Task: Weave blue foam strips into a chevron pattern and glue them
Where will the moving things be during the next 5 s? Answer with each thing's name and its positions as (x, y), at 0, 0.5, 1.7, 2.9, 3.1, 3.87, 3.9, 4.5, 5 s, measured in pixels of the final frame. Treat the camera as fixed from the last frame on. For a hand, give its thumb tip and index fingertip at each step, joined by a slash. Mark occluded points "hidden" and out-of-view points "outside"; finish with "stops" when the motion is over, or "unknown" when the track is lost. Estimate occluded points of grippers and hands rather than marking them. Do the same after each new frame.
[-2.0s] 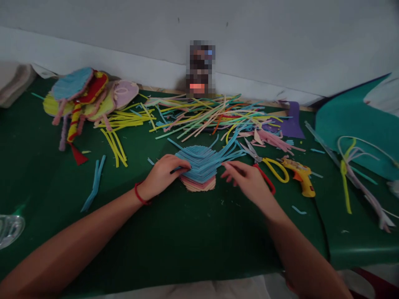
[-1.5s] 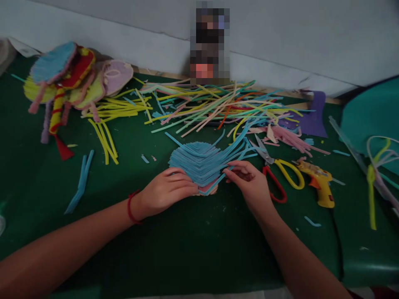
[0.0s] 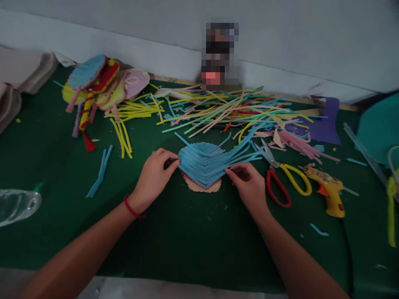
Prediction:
left hand: (178, 160)/(179, 161) (181, 167)/(180, 162) (199, 216)/(209, 189) (197, 181)/(200, 179) (196, 180)/(199, 178) (195, 181)/(196, 178) (195, 181)/(197, 178) (176, 164)/(175, 161) (179, 164)/(177, 163)
right hand: (226, 169)/(232, 170) (225, 170)/(231, 170) (228, 171)/(231, 170) (230, 174)/(227, 173) (218, 182)/(214, 180) (209, 184)/(207, 183) stops

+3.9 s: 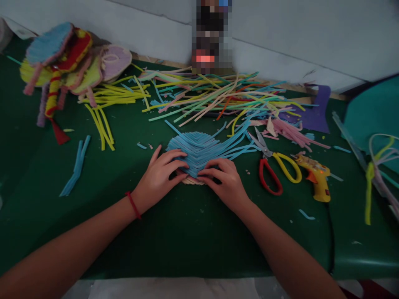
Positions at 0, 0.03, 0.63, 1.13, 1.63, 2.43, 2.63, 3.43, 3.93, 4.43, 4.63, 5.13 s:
left hand: (185, 173)/(187, 170) (185, 173)/(188, 170) (165, 156)/(164, 153) (168, 156)/(166, 155) (192, 198)/(186, 167) (195, 202)/(194, 170) (194, 202)/(197, 174) (180, 169)/(181, 160) (197, 169)/(196, 167) (200, 162)/(194, 164) (207, 170)/(202, 173) (192, 162)/(194, 155)
right hand: (201, 176)/(199, 175) (200, 176)/(198, 175) (200, 177)/(198, 176) (200, 177)/(197, 176) (200, 177)/(197, 175) (216, 170)/(207, 162) (205, 184)/(211, 152) (217, 175)/(210, 153) (216, 176)/(207, 159) (212, 177)/(209, 155) (197, 193)/(192, 166) (221, 179)/(212, 184)

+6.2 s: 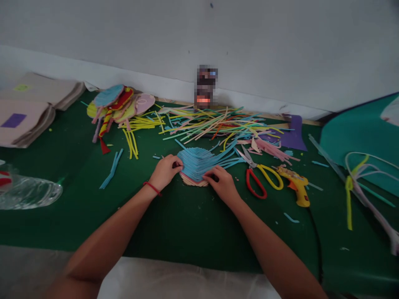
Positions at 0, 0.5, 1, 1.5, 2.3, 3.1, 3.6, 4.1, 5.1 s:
left hand: (181, 168)/(182, 167) (173, 163)/(175, 161) (176, 166)/(177, 164) (177, 164)/(177, 163) (176, 160)/(179, 158) (198, 175)/(199, 162) (191, 166)/(191, 153) stops
right hand: (205, 175)/(205, 177) (220, 164)/(220, 167) (205, 175)/(204, 176) (205, 175)/(204, 177) (214, 169)/(211, 169) (249, 124)/(249, 126) unknown

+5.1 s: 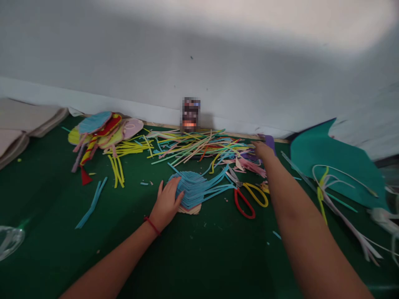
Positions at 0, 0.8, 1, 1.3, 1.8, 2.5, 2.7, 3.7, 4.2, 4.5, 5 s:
long light blue strip: hidden (258, 151) (262, 150) (269, 149) (255, 139) (238, 144) (207, 191) (194, 189) (189, 202) stops
left hand: (183, 191)/(182, 179) (181, 190)/(182, 179) (180, 190)/(181, 178) (180, 190)/(180, 178) (179, 189)/(179, 177) (180, 189)/(181, 178) (183, 191)/(183, 180) (173, 183)/(179, 187) (170, 185)/(172, 185) (169, 185)/(173, 182) (171, 186)/(173, 179)

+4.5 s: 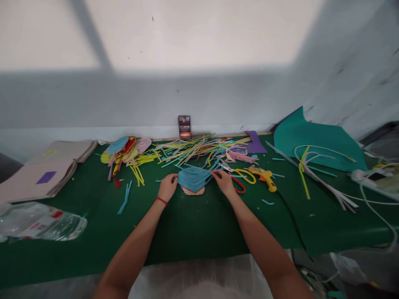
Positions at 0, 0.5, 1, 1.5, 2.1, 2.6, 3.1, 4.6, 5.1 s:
left hand: (177, 178)/(180, 176) (178, 178)/(179, 174) (178, 175)/(177, 170) (182, 179)/(182, 171) (187, 185)/(182, 175) (186, 181)/(184, 169) (189, 187)/(190, 190) (199, 209)/(192, 190) (199, 207)/(190, 189)
right hand: (212, 173)/(211, 174) (212, 172)/(211, 172) (215, 170)/(213, 170) (216, 170)/(214, 171) (215, 170)/(213, 170) (208, 175)/(207, 176) (202, 184)/(200, 182) (201, 193)/(204, 199) (201, 191)/(202, 198)

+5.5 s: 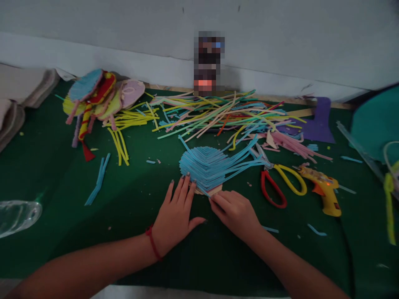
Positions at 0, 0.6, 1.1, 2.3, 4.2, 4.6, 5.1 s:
yellow hot glue gun: (324, 187) (324, 187) (324, 187) (324, 187) (324, 183) (325, 182) (342, 181)
left hand: (206, 217)/(194, 183) (206, 219)/(202, 185) (205, 218)/(203, 185) (205, 217)/(205, 188) (206, 216)/(209, 192) (205, 214)/(210, 191) (198, 197)/(200, 184)
right hand: (213, 199)/(214, 208) (217, 197)/(213, 199) (214, 200)/(212, 197) (215, 193)/(209, 193) (327, 188)/(334, 195) (329, 188)/(329, 194) (344, 193)/(341, 190)

